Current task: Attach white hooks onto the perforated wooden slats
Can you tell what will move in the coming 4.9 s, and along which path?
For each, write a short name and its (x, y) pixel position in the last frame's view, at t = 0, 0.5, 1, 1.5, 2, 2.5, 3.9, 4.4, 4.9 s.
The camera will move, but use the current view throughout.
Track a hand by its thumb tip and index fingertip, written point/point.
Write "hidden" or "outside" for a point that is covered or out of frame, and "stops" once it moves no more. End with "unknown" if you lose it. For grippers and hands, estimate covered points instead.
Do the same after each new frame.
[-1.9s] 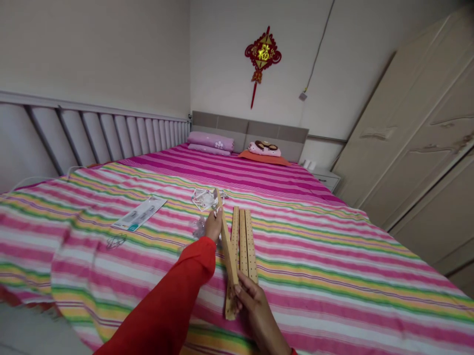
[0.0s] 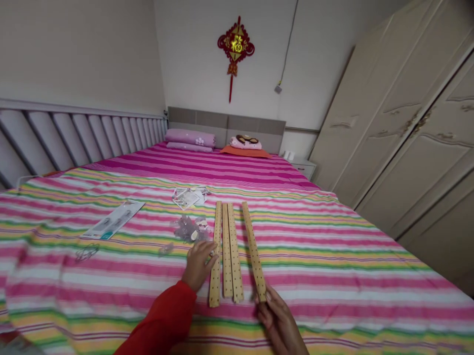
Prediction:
left hand: (215, 254)/(218, 246) (196, 261)/(201, 256) (195, 266)/(198, 263) (240, 279)/(241, 264) (234, 283)/(239, 269) (227, 285)/(237, 270) (227, 347)/(241, 318) (194, 271)/(203, 305) (204, 269)/(202, 296)
right hand: (266, 296)/(261, 286) (259, 292)/(253, 282) (256, 285)/(247, 277) (254, 287)/(245, 278) (253, 288)/(246, 275) (252, 295)/(246, 279) outside/(307, 354) (334, 283)/(317, 322) unknown

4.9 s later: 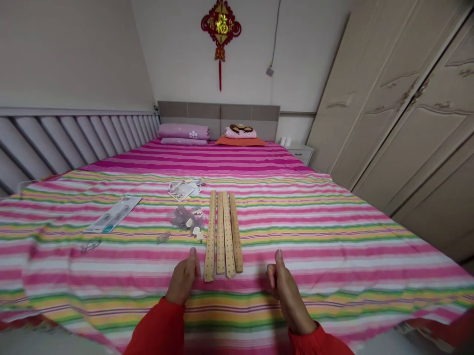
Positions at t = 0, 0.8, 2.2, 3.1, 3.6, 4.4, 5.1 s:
white adhesive hook: (200, 237) (200, 236) (234, 251) (240, 257) stops
left hand: (195, 250)/(196, 273) (197, 238)/(199, 240) (234, 251)/(229, 250) (237, 257)/(241, 255) (235, 264)/(239, 256) stops

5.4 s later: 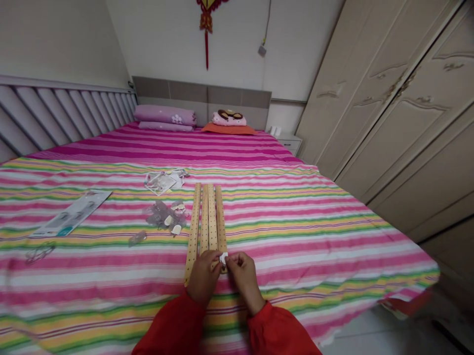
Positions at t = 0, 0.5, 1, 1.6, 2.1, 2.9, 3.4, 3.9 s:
perforated wooden slat: (221, 225) (221, 225) (221, 225) (221, 225) (221, 229) (226, 230) (232, 229) (232, 229)
white adhesive hook: (224, 258) (223, 260) (225, 262) (224, 262) (222, 260) (228, 263) (232, 265) (232, 268)
left hand: (218, 262)/(223, 255) (218, 261)/(226, 257) (218, 267)/(226, 258) (214, 269)/(227, 253) (213, 261)/(223, 246) (221, 258)/(227, 246) (216, 265)/(228, 253) (221, 273)/(235, 261)
right hand: (227, 256)/(229, 263) (228, 256)/(231, 263) (229, 259)/(232, 266) (222, 275)/(222, 273) (221, 272)/(222, 280) (230, 275)/(231, 281) (245, 273)/(239, 260) (240, 272)/(228, 259)

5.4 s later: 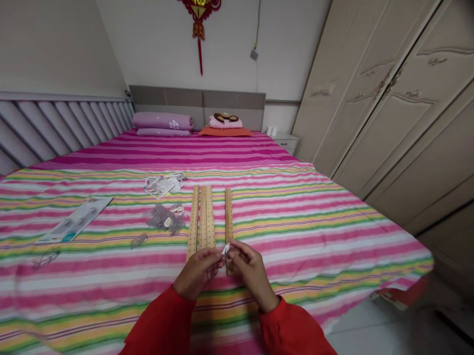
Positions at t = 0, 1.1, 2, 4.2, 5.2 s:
white adhesive hook: (225, 251) (230, 245) stops
left hand: (224, 253)/(220, 257) (233, 257)/(233, 256) (228, 241)/(227, 239) (208, 238)/(216, 229) (166, 226)/(169, 223)
right hand: (230, 253)/(229, 240) (235, 245)/(234, 245) (232, 237)/(234, 239) (236, 228)/(239, 242) (236, 229)/(239, 242)

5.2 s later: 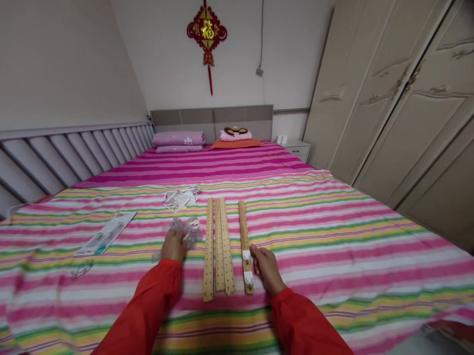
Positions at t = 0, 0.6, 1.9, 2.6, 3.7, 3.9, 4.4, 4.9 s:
white adhesive hook: hidden (190, 238) (200, 237) (250, 255) (249, 248) (249, 244) (246, 238) (245, 239)
left hand: (184, 240)/(186, 236) (188, 242)/(188, 238) (201, 235)/(198, 240) (247, 263)/(253, 260) (249, 247)/(247, 241) (255, 248)/(252, 241) (251, 241)/(247, 236) (251, 241)/(245, 237)
right hand: (253, 243)/(256, 257) (252, 244)/(257, 258) (253, 245)/(258, 258) (250, 252)/(249, 252) (250, 247)/(252, 256) (252, 240)/(255, 252) (247, 237)/(249, 235) (246, 238)/(246, 235)

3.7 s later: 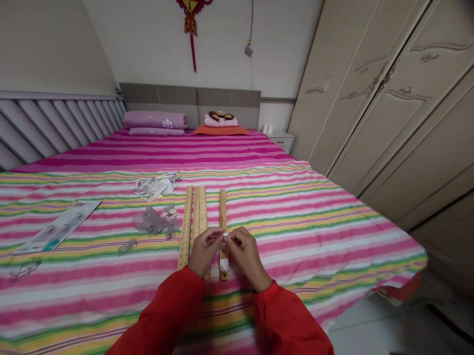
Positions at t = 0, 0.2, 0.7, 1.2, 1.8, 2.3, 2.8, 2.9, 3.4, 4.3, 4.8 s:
white adhesive hook: (225, 237) (226, 233) (224, 227) (223, 227) (221, 225) (224, 224) (224, 228) stops
left hand: (225, 236)/(224, 230) (231, 237)/(229, 230) (229, 229)/(225, 225) (228, 230)/(223, 225) (224, 224)/(218, 213) (228, 218)/(221, 217) (229, 222)/(223, 222) (228, 222)/(223, 223) (220, 231)/(223, 224) (222, 231)/(225, 224) (222, 230)/(226, 228)
right hand: (226, 236)/(228, 245) (229, 229)/(232, 241) (225, 226)/(227, 224) (224, 227)/(224, 224) (226, 226)/(226, 220) (226, 220)/(228, 224) (226, 226)/(228, 229) (226, 226)/(229, 229) (227, 228)/(227, 224) (226, 228)/(226, 224) (226, 224)/(230, 226)

